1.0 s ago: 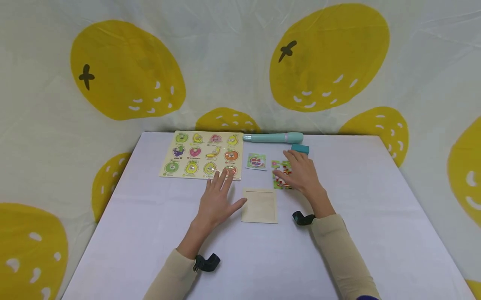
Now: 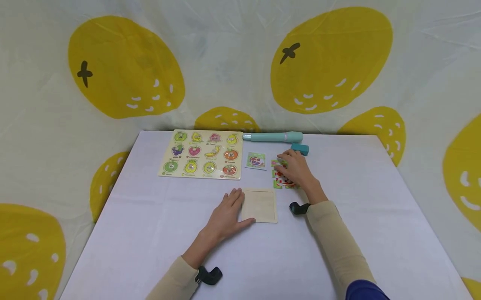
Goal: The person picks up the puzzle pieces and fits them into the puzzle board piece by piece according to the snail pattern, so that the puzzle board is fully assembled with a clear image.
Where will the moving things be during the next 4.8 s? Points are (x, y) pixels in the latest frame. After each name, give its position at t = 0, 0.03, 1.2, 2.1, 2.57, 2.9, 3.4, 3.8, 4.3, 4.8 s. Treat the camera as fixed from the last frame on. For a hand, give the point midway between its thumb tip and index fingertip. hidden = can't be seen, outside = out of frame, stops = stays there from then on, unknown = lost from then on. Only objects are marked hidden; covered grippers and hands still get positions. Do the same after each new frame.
green and pink corner puzzle piece: (277, 163) (276, 163) (275, 162) (271, 169) (263, 177) (256, 184) (251, 192) stops
right hand: (281, 162) (281, 162) (280, 161) (277, 164) (269, 172) (263, 180) (258, 189) (257, 191) (255, 195) (255, 195)

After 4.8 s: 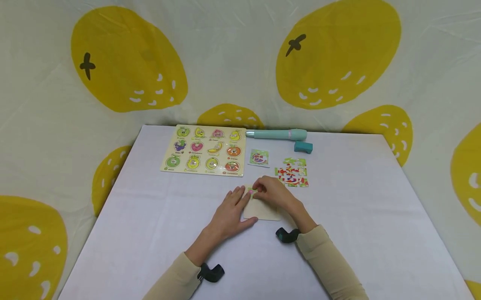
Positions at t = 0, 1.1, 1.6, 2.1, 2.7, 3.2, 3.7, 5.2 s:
green edge puzzle piece with red spot: (290, 161) (290, 161) (290, 161) (290, 161) (290, 161) (289, 162) (290, 162) (281, 169)
right hand: (258, 193) (267, 182) (280, 170) (288, 163) (296, 161) (297, 161) (297, 162) (289, 168)

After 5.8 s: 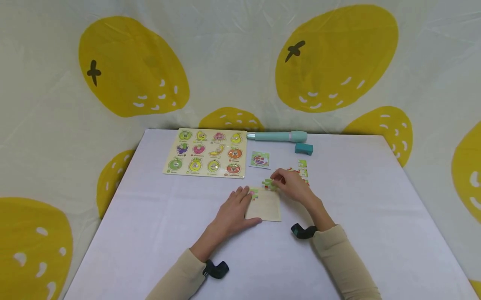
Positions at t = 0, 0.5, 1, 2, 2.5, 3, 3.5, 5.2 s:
green edge puzzle piece with red spot: (268, 183) (262, 192) stops
right hand: (277, 182) (271, 190) (269, 192) (269, 193) (272, 188) (284, 174) (295, 166) (309, 162)

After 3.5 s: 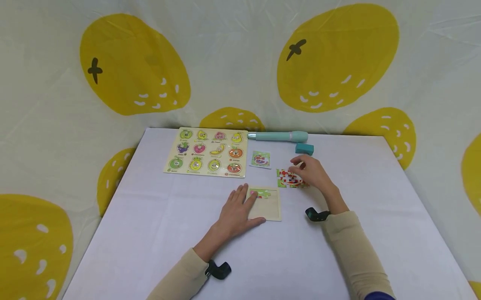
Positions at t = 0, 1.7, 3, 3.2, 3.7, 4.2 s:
light green corner puzzle piece: hidden (304, 163) (295, 166) (291, 170) (281, 182) (274, 192)
right hand: (296, 166) (310, 163) (301, 166) (297, 170) (287, 183) (281, 193)

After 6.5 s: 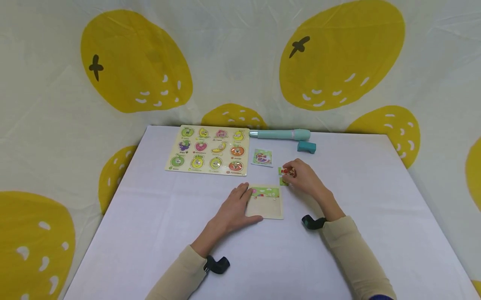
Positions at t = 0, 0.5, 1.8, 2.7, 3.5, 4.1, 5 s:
green and red edge puzzle piece: (283, 171) (283, 171) (283, 172) (270, 182) (258, 198) stops
right hand: (289, 173) (290, 171) (291, 170) (278, 181) (266, 196) (263, 198) (263, 199)

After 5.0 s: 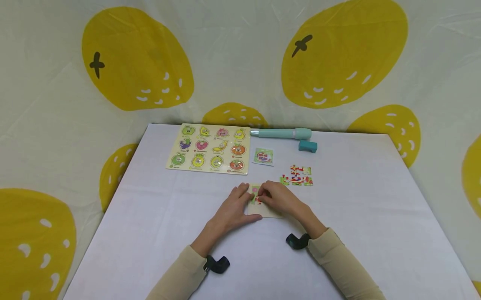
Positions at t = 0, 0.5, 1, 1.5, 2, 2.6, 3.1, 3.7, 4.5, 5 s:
right hand: (263, 198) (263, 198) (270, 190) (280, 179) (291, 173) (298, 169) (300, 170) (298, 169) (300, 164) (292, 171)

